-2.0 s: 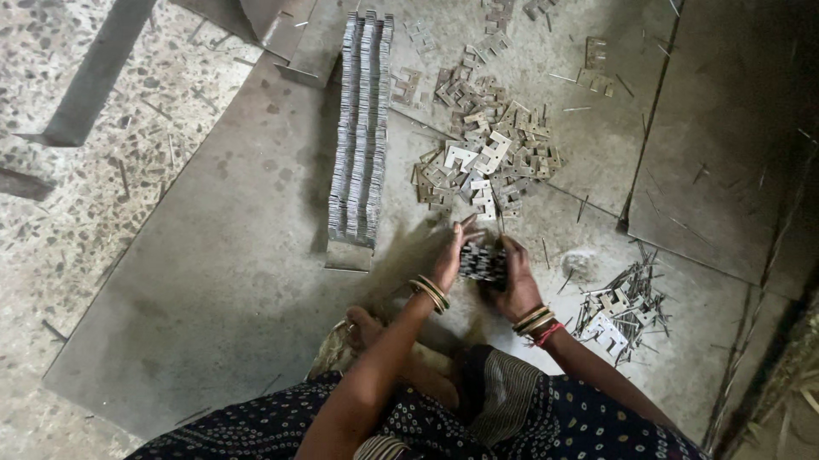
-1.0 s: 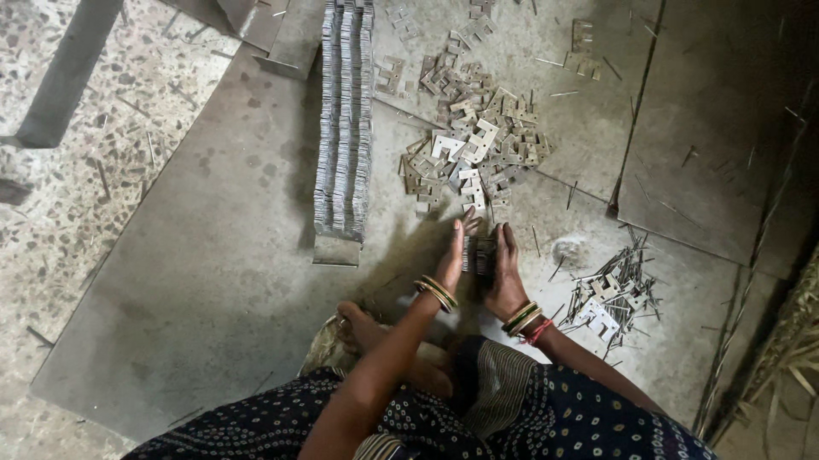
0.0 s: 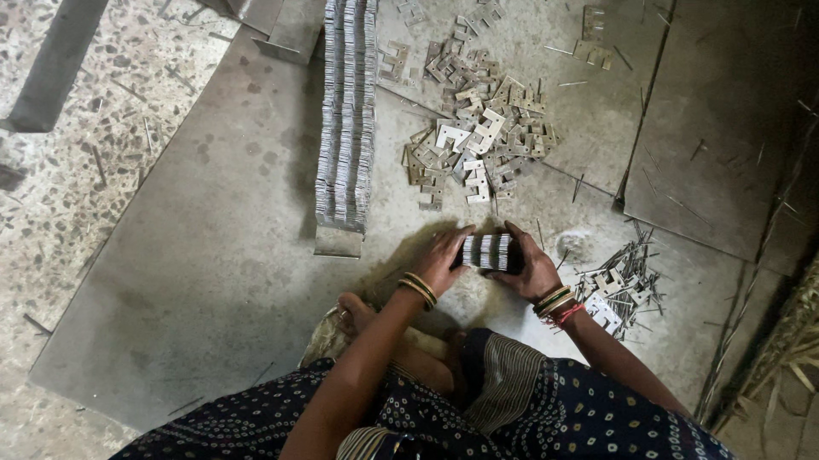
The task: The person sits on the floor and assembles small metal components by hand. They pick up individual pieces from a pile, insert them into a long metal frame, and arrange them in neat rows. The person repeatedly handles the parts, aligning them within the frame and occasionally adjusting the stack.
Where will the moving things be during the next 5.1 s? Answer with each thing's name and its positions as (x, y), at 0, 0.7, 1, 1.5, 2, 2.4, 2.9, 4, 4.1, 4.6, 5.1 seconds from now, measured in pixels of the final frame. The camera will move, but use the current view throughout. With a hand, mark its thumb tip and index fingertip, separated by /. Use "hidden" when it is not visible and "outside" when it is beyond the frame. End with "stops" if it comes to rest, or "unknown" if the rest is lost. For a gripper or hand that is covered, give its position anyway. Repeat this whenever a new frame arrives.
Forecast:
thick stack of E-shaped metal plates: (488, 252) (479, 255) (479, 255) (480, 255) (480, 255) (480, 251) (481, 261) (481, 259) (479, 260) (401, 249) (344, 245)
left hand: (468, 268)/(473, 228) (460, 269)/(466, 234) (465, 255)/(466, 229) (471, 251)/(464, 233) (463, 277)/(452, 221) (465, 274)/(452, 227) (454, 274)/(462, 239) (458, 273)/(458, 237) (456, 275)/(456, 238) (384, 271)/(375, 226) (320, 256)/(316, 234)
right hand: (492, 274)/(510, 221) (482, 276)/(497, 233) (483, 277)/(496, 232) (483, 277)/(495, 233) (488, 276)/(510, 231) (484, 280)/(513, 235) (490, 285)/(506, 241) (488, 283)/(502, 238) (489, 284)/(501, 238) (419, 277)/(420, 237) (362, 265)/(371, 232)

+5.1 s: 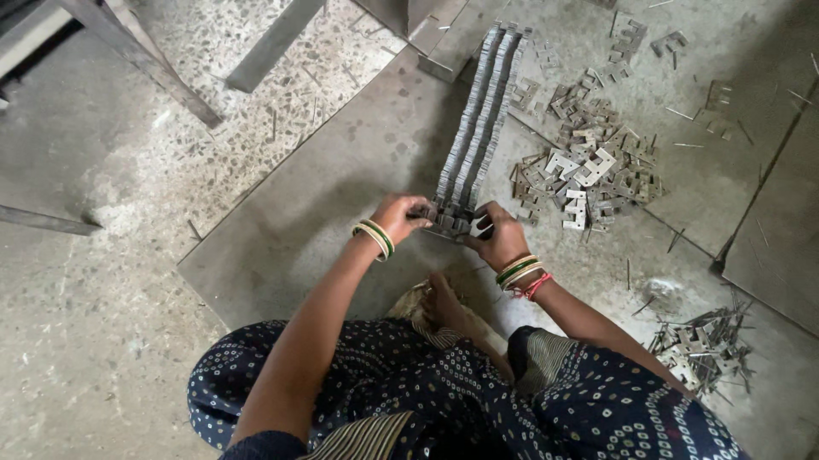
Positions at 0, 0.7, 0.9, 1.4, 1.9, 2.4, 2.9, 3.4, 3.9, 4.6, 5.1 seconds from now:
thin bunch of E-shaped metal plates: hidden hidden hidden hidden (458, 207) (462, 206) (449, 195) (495, 144) (467, 196) (506, 216) (471, 213)
left hand: (429, 225)/(430, 207) (427, 219)/(430, 205) (429, 217)/(431, 201) (431, 219)/(435, 210) (428, 189)/(429, 198) (429, 203)/(430, 196) (412, 204)/(414, 200) (432, 174)/(427, 196) (445, 169)/(439, 156) (435, 186)/(435, 168) (434, 197)/(430, 193)
right hand: (464, 240)/(479, 215) (465, 233)/(460, 218) (464, 231)/(461, 213) (454, 234)/(450, 214) (465, 212)/(466, 203) (475, 207)/(477, 196) (469, 212)/(457, 203) (497, 166)/(492, 153) (496, 208)/(480, 193) (492, 216)/(493, 208) (471, 223)/(479, 213)

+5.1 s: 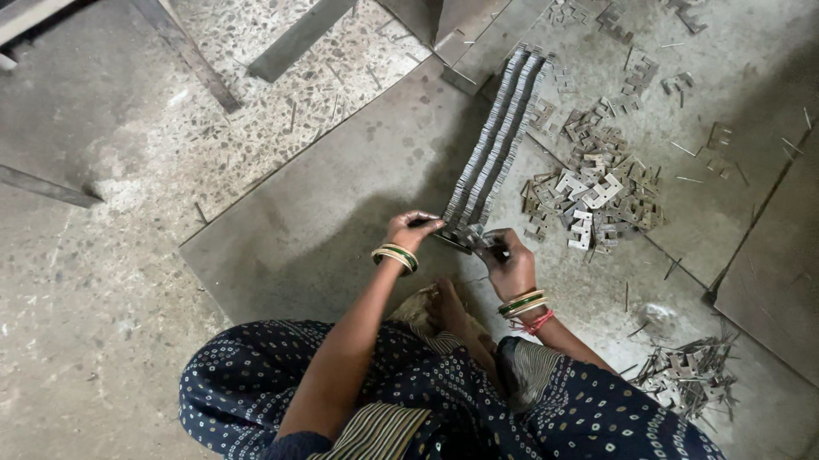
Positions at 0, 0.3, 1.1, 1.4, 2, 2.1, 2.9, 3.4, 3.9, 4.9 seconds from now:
thin bunch of E-shaped metal plates: (481, 239) (470, 241) (469, 244) (468, 241) (463, 240) (463, 242) (466, 237) (461, 229) (512, 247) (475, 235)
left hand: (446, 220)/(443, 215) (441, 220)/(436, 218) (449, 226)/(442, 211) (451, 220)/(442, 215) (456, 204)/(450, 202) (456, 203)/(450, 199) (443, 221)/(441, 226) (448, 233)/(436, 222) (447, 221)/(443, 205) (461, 223)/(442, 197)
right hand: (480, 249)/(489, 240) (469, 250)/(472, 231) (478, 249)/(481, 241) (479, 251)/(479, 227) (485, 253)/(477, 227) (484, 252)/(477, 227) (473, 241)/(474, 230) (474, 219)/(472, 212) (508, 241)/(504, 235) (481, 247)/(494, 213)

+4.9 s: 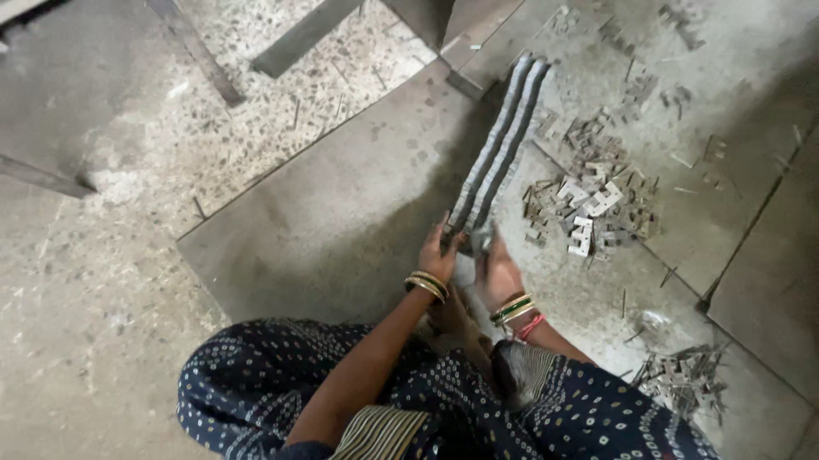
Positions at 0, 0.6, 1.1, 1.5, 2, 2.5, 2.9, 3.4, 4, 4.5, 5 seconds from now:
thin bunch of E-shaped metal plates: (480, 243) (489, 239) (587, 117) outside (553, 23) (543, 38) (543, 38) (553, 36) (562, 167) (535, 155) (526, 181)
left hand: (466, 230)/(447, 203) (463, 233)/(444, 206) (503, 232)/(484, 176) (498, 217)/(481, 172) (499, 207)/(484, 163) (498, 210)/(484, 168) (498, 211)/(484, 169) (499, 210)/(485, 167) (492, 176)/(463, 144) (488, 102)/(491, 107) (484, 103)/(490, 110)
right hand: (485, 255)/(499, 221) (490, 249)/(496, 223) (598, 125)/(606, 127) (566, 5)/outside (552, 40)/(571, 4) (550, 39)/(565, 5) (550, 45)/(566, 13) (552, 43)/(565, 25) (564, 146)/(573, 147) (531, 141)/(545, 131) (522, 171)/(556, 159)

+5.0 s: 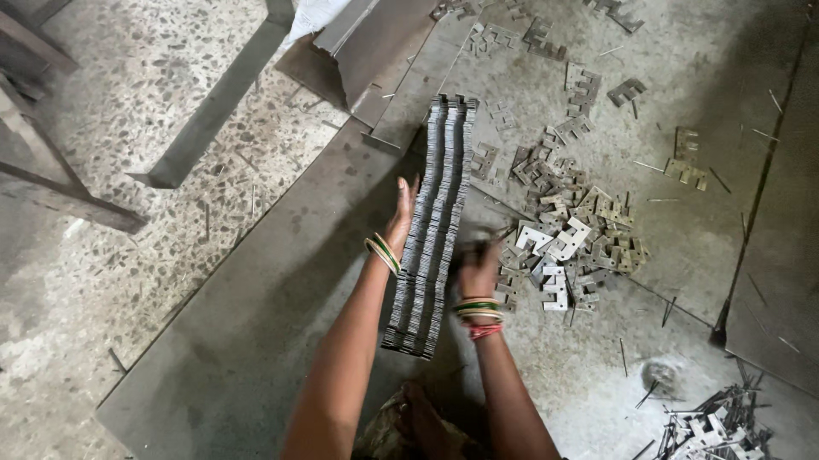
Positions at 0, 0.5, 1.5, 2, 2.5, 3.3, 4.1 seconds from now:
thin bunch of E-shaped metal plates: (477, 249) (501, 209) (513, 170) (515, 184) (514, 192) (513, 192) (475, 76)
left hand: (399, 184)/(417, 177) (401, 181)/(416, 175) (442, 154)/(420, 135) (461, 89)/(455, 85) (456, 91)/(453, 86) (463, 92)/(468, 79) (417, 45)/(414, 28)
right hand: (470, 239)/(505, 217) (480, 198)/(511, 173) (495, 167)/(524, 143) (502, 189)/(523, 163) (503, 200)/(526, 173) (502, 202)/(520, 176) (492, 98)/(486, 37)

